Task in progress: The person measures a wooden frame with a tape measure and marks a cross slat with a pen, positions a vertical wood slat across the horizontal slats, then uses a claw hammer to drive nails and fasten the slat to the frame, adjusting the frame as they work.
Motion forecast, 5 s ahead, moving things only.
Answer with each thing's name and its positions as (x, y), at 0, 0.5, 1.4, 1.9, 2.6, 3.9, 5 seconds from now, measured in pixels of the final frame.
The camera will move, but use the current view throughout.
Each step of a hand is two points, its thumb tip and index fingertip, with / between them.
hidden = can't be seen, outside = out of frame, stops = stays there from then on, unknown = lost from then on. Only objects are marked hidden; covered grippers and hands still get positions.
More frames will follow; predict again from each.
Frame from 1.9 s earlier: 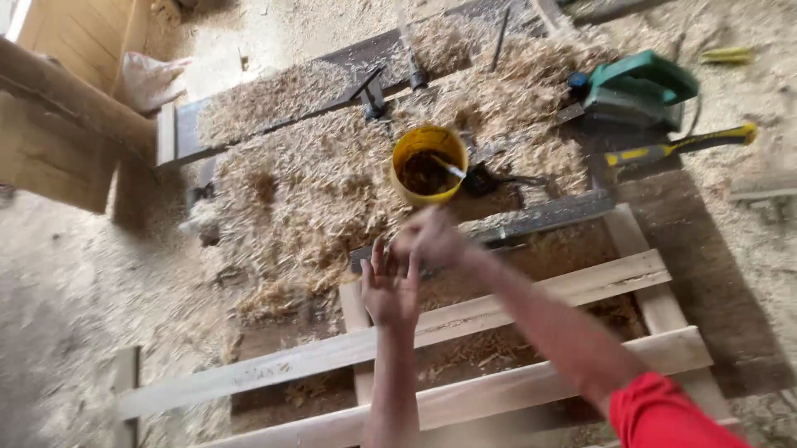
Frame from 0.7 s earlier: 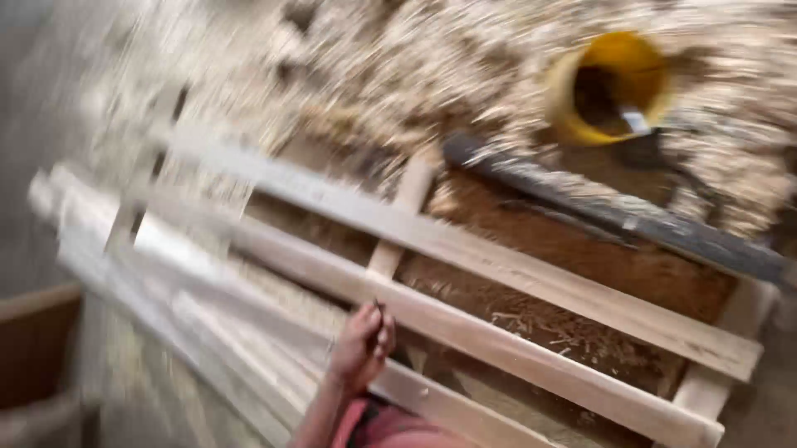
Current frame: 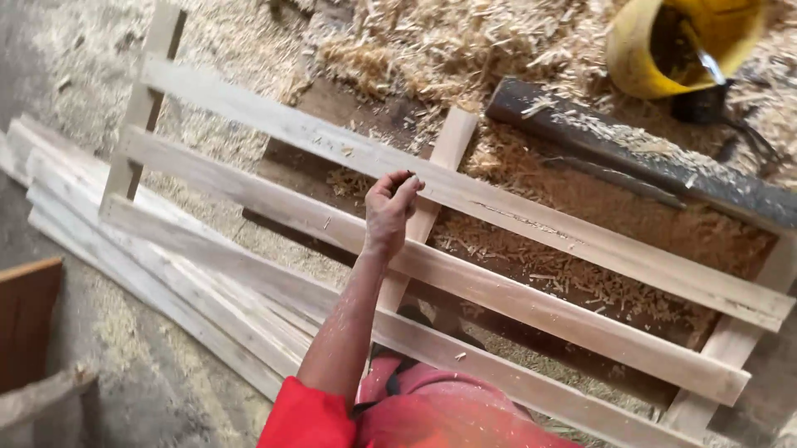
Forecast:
claw hammer with yellow and black handle: hidden (572, 280) (470, 202) (491, 210) (509, 203) (468, 222) (477, 236)
handful of small nails: (403, 182) hidden hidden hidden hidden hidden (460, 273)
left hand: (413, 181)/(414, 175) (439, 170)/(440, 164) (437, 176)/(436, 169) (383, 174)/(387, 174) (422, 183)/(425, 194) (368, 225)/(382, 223) (461, 256)/(465, 238)
right hand: (781, 307)/(772, 316) (527, 322)/(523, 321) (476, 268)/(501, 222) (493, 279)/(516, 235) (501, 273)/(523, 224) (487, 275)/(493, 238) (459, 285)/(471, 272)

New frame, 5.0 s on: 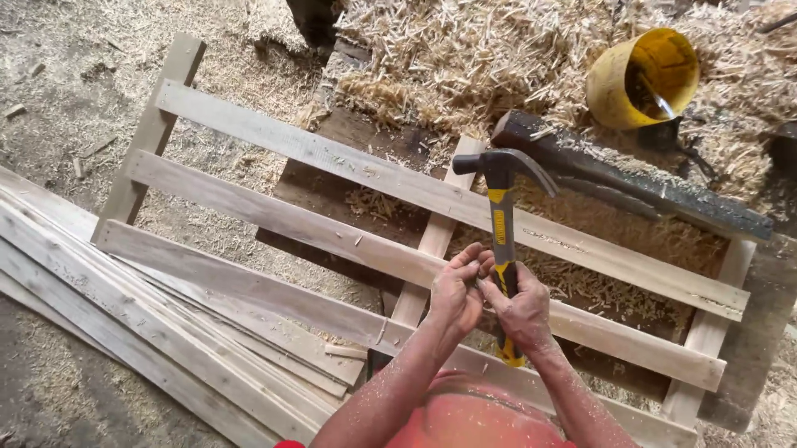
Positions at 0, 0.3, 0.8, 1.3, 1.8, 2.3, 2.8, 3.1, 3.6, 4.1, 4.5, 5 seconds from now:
claw hammer with yellow and black handle: (502, 230) (498, 230) (508, 215) (518, 229) (523, 228) (574, 191) (594, 219) (495, 223) (522, 222) (535, 232) (520, 224) (545, 207)
handful of small nails: (474, 276) (467, 270) (457, 271) hidden hidden hidden hidden (399, 280) hidden hidden hidden hidden
left hand: (475, 260)/(477, 244) (461, 256)/(465, 243) (475, 273)/(471, 258) (453, 215)/(451, 211) (457, 203)/(458, 197) (431, 207)/(430, 197) (396, 268)/(398, 247) (396, 259)/(403, 258) (433, 209)/(432, 211) (457, 198)/(457, 194) (461, 204)/(457, 198) (403, 212)/(401, 207)
right hand: (483, 280)/(492, 268) (487, 277)/(494, 264) (498, 263)/(505, 258) (507, 276)/(518, 279) (525, 269)/(536, 222) (545, 223)/(575, 180) (557, 241)/(607, 216) (489, 262)/(501, 218) (516, 257)/(538, 218) (526, 264)/(553, 223) (516, 258)/(546, 216) (539, 235)/(582, 198)

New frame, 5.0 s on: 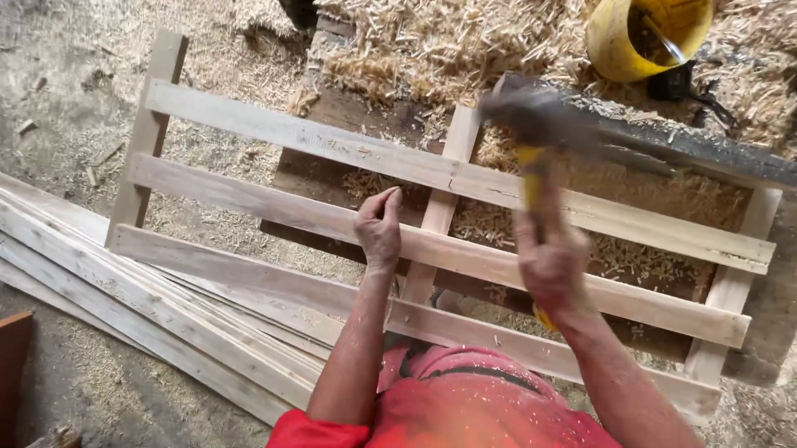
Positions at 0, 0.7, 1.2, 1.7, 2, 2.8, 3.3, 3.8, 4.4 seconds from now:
claw hammer with yellow and black handle: (534, 180) (496, 197) (487, 219) (657, 413) (632, 406) (626, 403) (495, 426) (437, 373) (470, 387)
slatted wooden frame: (428, 246) (428, 246) (428, 246) (442, 257) (440, 246) (444, 248) (454, 243) stops
left hand: (396, 194)/(394, 189) (372, 242)/(370, 238) (283, 310)/(270, 312) (358, 320)/(352, 336) (352, 303)/(344, 316) (362, 309)/(346, 329) (369, 363)/(383, 339) (427, 373)/(429, 366) (419, 390)/(431, 375)
right hand: (530, 210)/(573, 168) (491, 238)/(502, 195) (500, 252)/(498, 215) (616, 403)/(628, 411) (605, 376)/(611, 381) (602, 390)/(609, 397) (468, 419)/(470, 423) (415, 394)/(425, 382) (451, 395)/(449, 402)

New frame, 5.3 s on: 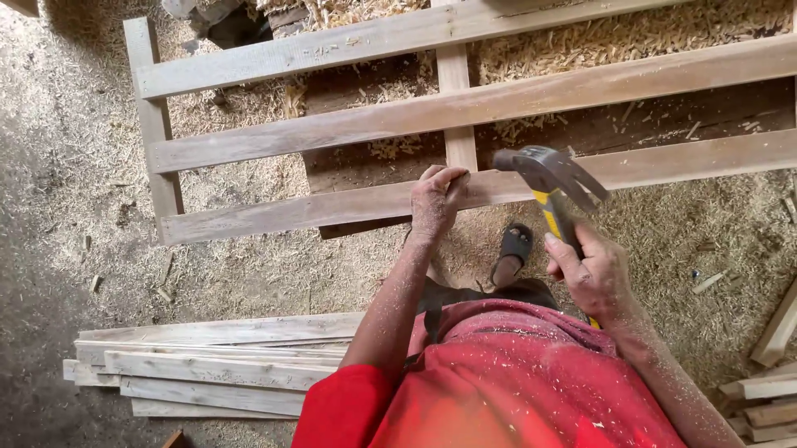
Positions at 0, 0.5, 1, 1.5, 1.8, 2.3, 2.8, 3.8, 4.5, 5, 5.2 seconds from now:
claw hammer with yellow and black handle: (555, 218) (511, 190) (510, 182) (565, 217) (589, 274) (561, 265) (598, 270) (552, 173) (628, 168) (553, 201) (573, 201)
slatted wooden frame: (456, 108) (456, 108) (456, 108) (456, 108) (493, 91) (508, 99) (504, 92) (496, 92) stops
left hand: (463, 177)/(462, 171) (462, 180)/(461, 172) (465, 180)/(464, 174) (476, 192)/(466, 167) (502, 206)/(496, 156) (511, 201)/(505, 161) (506, 207)/(497, 162) (508, 202)/(494, 166) (508, 206)/(495, 166) (505, 200)/(481, 137) (488, 192)/(485, 141)
right hand: (552, 238)/(550, 222) (519, 213)/(521, 169) (517, 212)/(513, 168) (565, 237)/(579, 195) (593, 273)/(589, 251) (565, 264)/(560, 242) (597, 274)/(604, 247) (562, 205)/(564, 158) (600, 197)/(623, 148) (572, 221)/(574, 206) (576, 225)/(575, 201)

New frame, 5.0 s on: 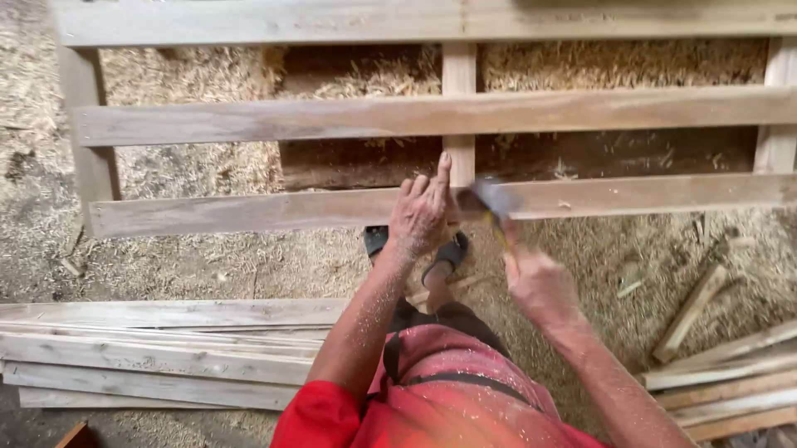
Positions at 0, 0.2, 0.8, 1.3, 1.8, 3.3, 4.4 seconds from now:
claw hammer with yellow and black handle: (502, 227) (521, 229) (532, 243) (494, 230) (491, 245) (528, 208) (667, 229)
left hand: (455, 215)/(439, 149) (439, 202)/(442, 152) (413, 244)/(410, 230) (476, 227)/(484, 214) (453, 248)/(459, 234) (473, 198)/(469, 188) (446, 221)/(438, 179)
right hand: (517, 249)/(521, 234) (520, 253)/(523, 229) (505, 258)/(511, 259) (484, 250)/(494, 232) (490, 264)/(495, 248) (542, 240)/(534, 222) (596, 246)/(624, 223)

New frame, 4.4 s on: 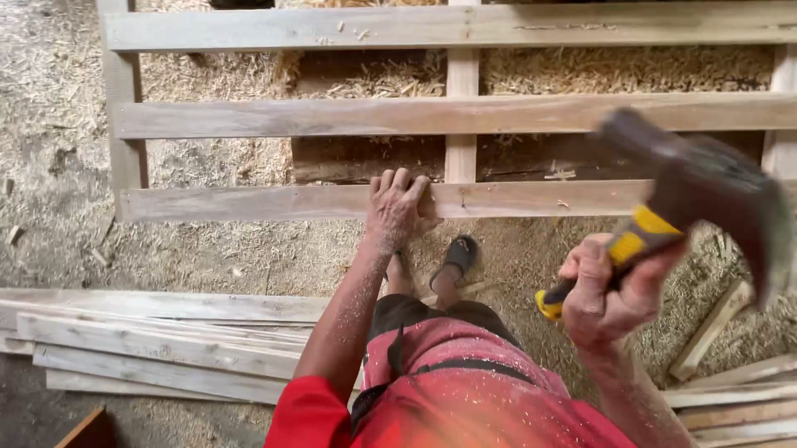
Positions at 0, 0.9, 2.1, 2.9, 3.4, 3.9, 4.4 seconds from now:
claw hammer with yellow and black handle: (641, 236) (519, 247) (520, 182) (542, 117) (568, 68) (604, 91) (507, 151)
left hand: (435, 227)/(426, 185) (432, 224)/(423, 190) (478, 209)/(485, 200) (452, 100)/(446, 99) (444, 115)/(443, 96) (385, 259)/(381, 240) (368, 248)/(357, 235)
right hand: (573, 252)/(599, 229) (520, 268)/(526, 238) (503, 203)/(509, 196) (544, 163)/(562, 108) (558, 130)/(571, 77) (546, 139)/(583, 89) (508, 190)/(523, 150)

